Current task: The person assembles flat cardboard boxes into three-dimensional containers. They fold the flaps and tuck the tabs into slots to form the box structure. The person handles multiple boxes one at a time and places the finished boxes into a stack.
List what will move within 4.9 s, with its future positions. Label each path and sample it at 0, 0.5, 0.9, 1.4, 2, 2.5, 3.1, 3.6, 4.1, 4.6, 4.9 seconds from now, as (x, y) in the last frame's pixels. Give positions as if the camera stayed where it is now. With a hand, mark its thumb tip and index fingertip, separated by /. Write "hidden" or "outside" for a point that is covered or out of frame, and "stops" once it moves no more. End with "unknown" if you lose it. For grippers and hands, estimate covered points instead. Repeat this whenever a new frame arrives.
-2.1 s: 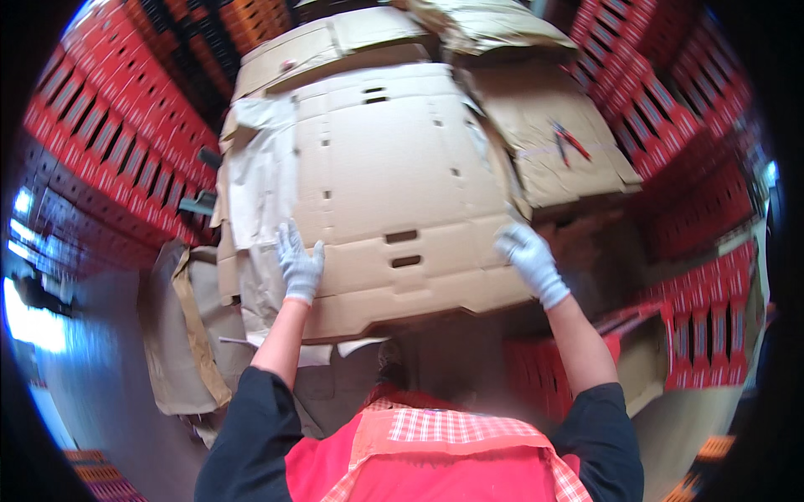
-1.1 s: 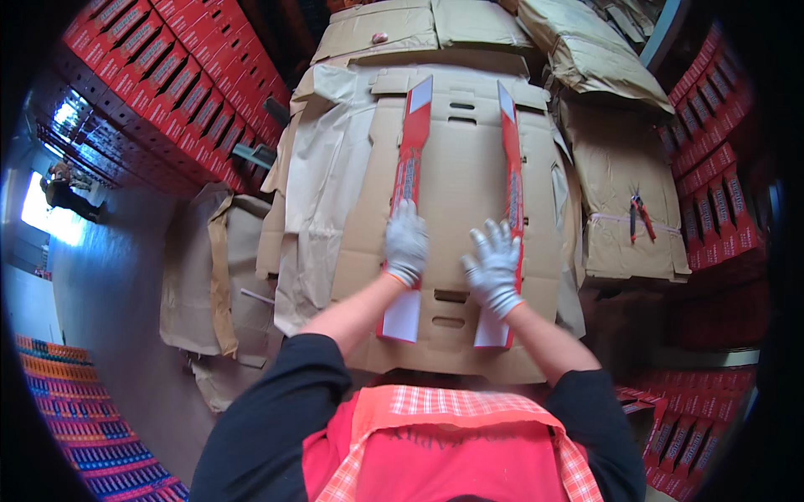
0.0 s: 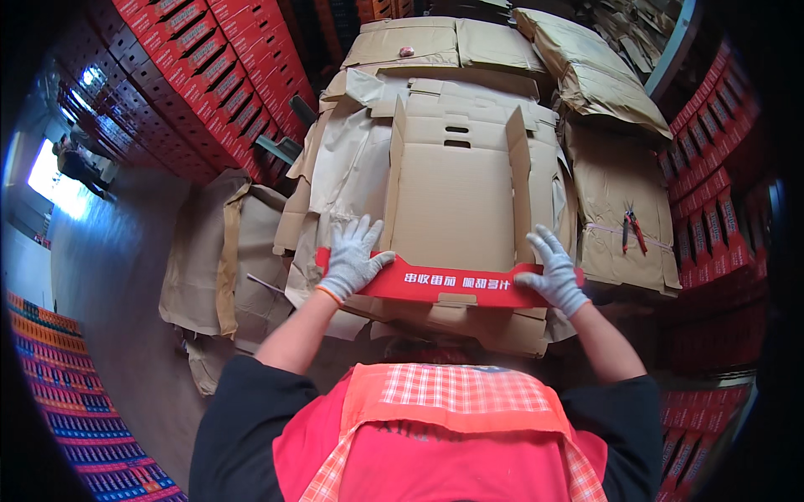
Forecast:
red cardboard tomato box: (455, 211) (483, 178) (400, 198) (393, 185) (380, 195) (455, 173) (504, 156) (492, 146) (444, 170) (468, 225) (477, 204)
left hand: (391, 256)/(385, 232) (413, 271)/(414, 246) (482, 334)/(488, 294) (505, 265)/(491, 178) (498, 233)/(482, 141) (381, 343)/(360, 266) (545, 298)/(547, 217) (546, 316)/(540, 237) (508, 321)/(500, 265) (357, 259)/(380, 236) (407, 248)/(395, 236)
right hand: (517, 279)/(530, 241) (575, 202)/(566, 157) (487, 173)/(499, 132) (553, 184)/(559, 169) (469, 188)/(470, 159) (562, 198)/(550, 174) (554, 213)/(556, 185) (468, 218)/(459, 203) (436, 146)/(442, 145) (546, 268)/(530, 255) (515, 279)/(523, 248)

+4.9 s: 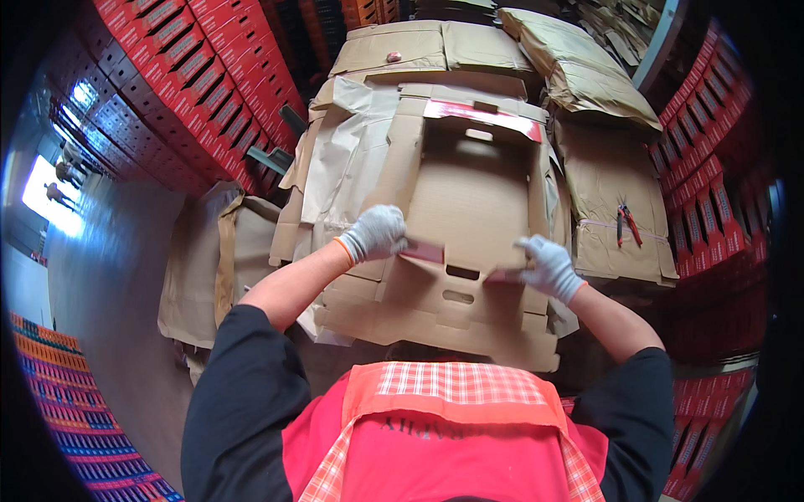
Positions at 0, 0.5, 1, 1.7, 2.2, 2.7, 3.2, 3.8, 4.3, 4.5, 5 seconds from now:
red cardboard tomato box: (470, 207) (451, 260) (467, 231) (346, 233) (359, 220) (357, 229) (414, 160) (468, 158) (471, 158) (469, 154) (358, 197)
left hand: (403, 254)/(390, 243) (367, 357)/(387, 344) (393, 259)/(389, 229) (495, 300)/(476, 229) (484, 236)/(442, 181) (477, 187)/(416, 124) (356, 321)/(320, 253) (545, 268)/(513, 182) (536, 275)/(498, 188) (543, 270)/(519, 199) (349, 283)/(335, 244)
right hand: (512, 279)/(518, 248) (520, 367)/(501, 339) (535, 279)/(536, 266) (446, 127)/(445, 110) (494, 134)/(504, 138) (439, 171)/(431, 156) (512, 160)/(501, 158) (538, 197)/(535, 166) (521, 206)/(528, 195) (497, 198)/(494, 191) (373, 243)/(365, 202)

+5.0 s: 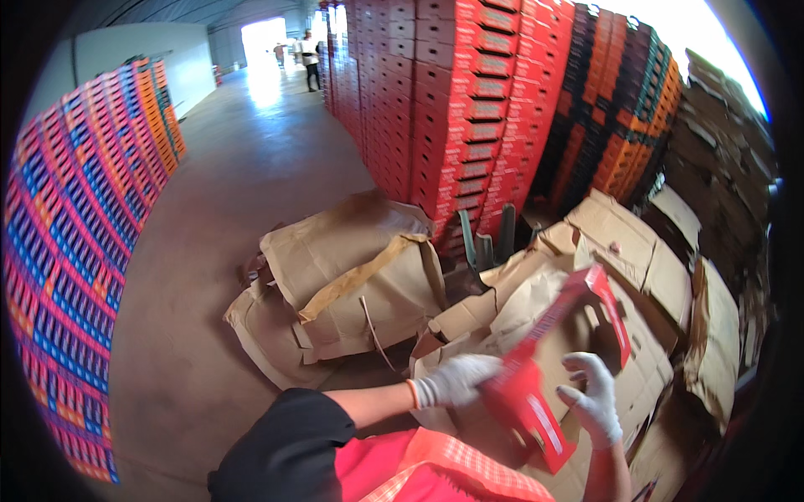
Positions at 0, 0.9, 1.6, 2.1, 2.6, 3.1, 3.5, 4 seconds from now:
red cardboard tomato box: (628, 376) (628, 376) (628, 376) (576, 391) (574, 396) (573, 405) (592, 400) (597, 419)
left hand: (487, 400)/(507, 368) outside outside (500, 393)/(506, 364) (525, 387)/(515, 359) (515, 383)/(510, 372) (538, 423)/(540, 398) (515, 404)/(529, 398)

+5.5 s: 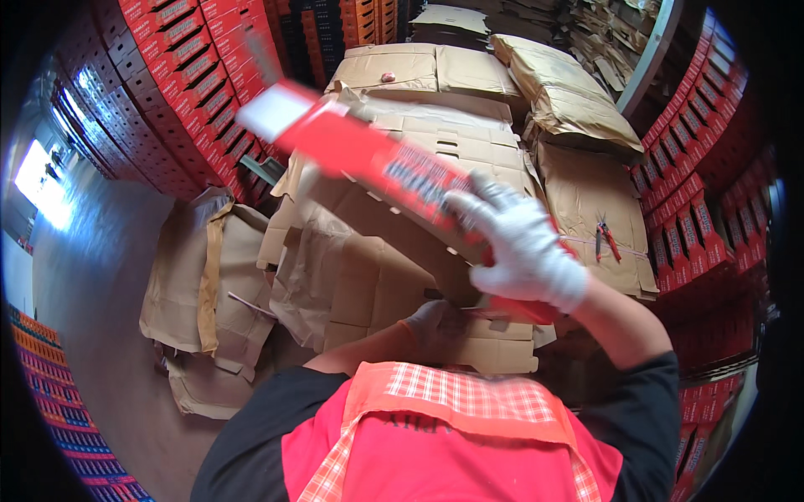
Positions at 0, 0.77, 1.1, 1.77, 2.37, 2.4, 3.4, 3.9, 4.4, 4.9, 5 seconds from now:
red cardboard tomato box: (408, 201) (399, 190) (380, 210) (445, 193) (475, 161) (474, 161) (396, 163) (446, 253) (443, 270) (444, 232) (450, 230)
left hand: (462, 304)/(466, 302) (499, 279)/(488, 209) (495, 276)/(476, 197) (385, 343)/(352, 271) (533, 301)/(500, 205) (535, 304)/(498, 205) (430, 350)/(451, 316) (357, 307)/(372, 294) (372, 371)/(392, 348) (368, 259)/(362, 243) (366, 254)/(365, 243)
right hand: (489, 241)/(473, 182) (540, 208)/(546, 210) (481, 180)/(485, 181) (537, 232)/(529, 228) (506, 249)/(521, 219) (507, 251)/(524, 227) (464, 206)/(469, 201) (498, 347)/(480, 324) (496, 368)/(488, 345) (497, 269)/(509, 247) (507, 261)/(511, 246)

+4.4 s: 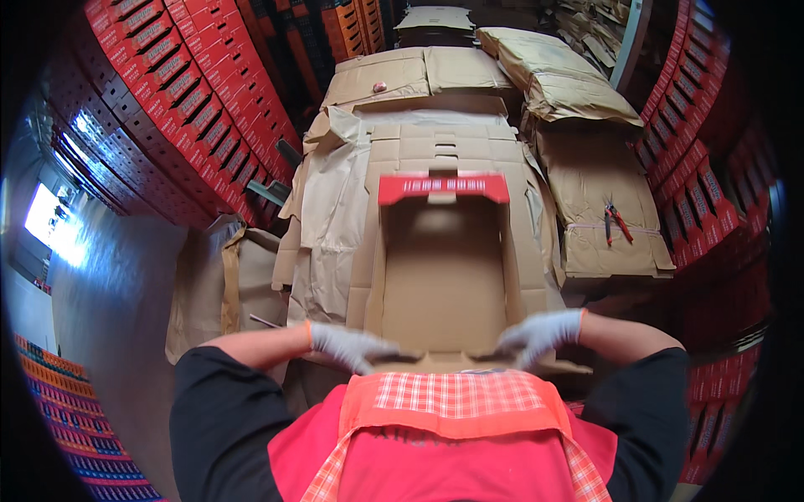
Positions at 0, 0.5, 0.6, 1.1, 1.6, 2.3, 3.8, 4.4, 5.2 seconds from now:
red cardboard tomato box: (443, 276) (447, 237) (454, 234) (398, 235) (390, 227) (377, 233) (486, 182) (396, 224) (675, 444)
left hand: (388, 379)/(407, 355) (378, 270)/(371, 256) (375, 265)/(374, 254) (471, 330)/(473, 316) (485, 254)/(448, 193) (426, 184)/(409, 144) (530, 314)/(519, 231) (349, 309)/(323, 281) (553, 486)/(582, 486)
right hand: (511, 366)/(503, 343) (506, 266)/(517, 242) (516, 257)/(520, 241) (443, 240)/(418, 202) (492, 173)/(504, 156) (433, 230)/(423, 192) (468, 222)/(460, 210) (399, 301)/(392, 255) (604, 494)/(656, 473)

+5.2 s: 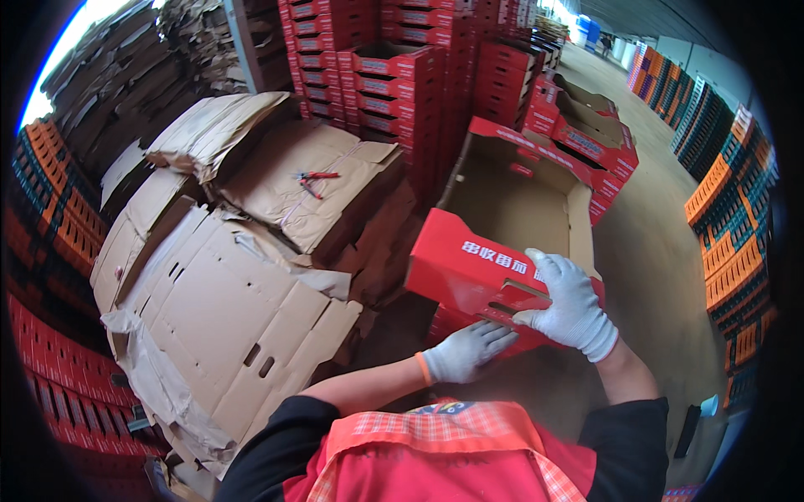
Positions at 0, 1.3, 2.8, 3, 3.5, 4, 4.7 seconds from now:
red cardboard tomato box: (515, 220) (526, 246) hidden hidden hidden hidden hidden
red cardboard tomato box: (220, 314) (224, 318) (197, 348) (198, 350) (204, 319) (151, 327) (154, 353)
left hand: (489, 360)/(506, 332) (209, 386)/(195, 390) (259, 428)/(257, 412) (254, 438)/(260, 428) (199, 388)/(198, 385) (256, 341)/(262, 334) (197, 313)/(155, 294)
right hand: (516, 318)/(529, 252) (287, 273)/(305, 259) (297, 357)/(291, 356) (306, 353)/(307, 353) (248, 287)/(241, 277) (170, 308)/(129, 293) (159, 249)/(157, 239)

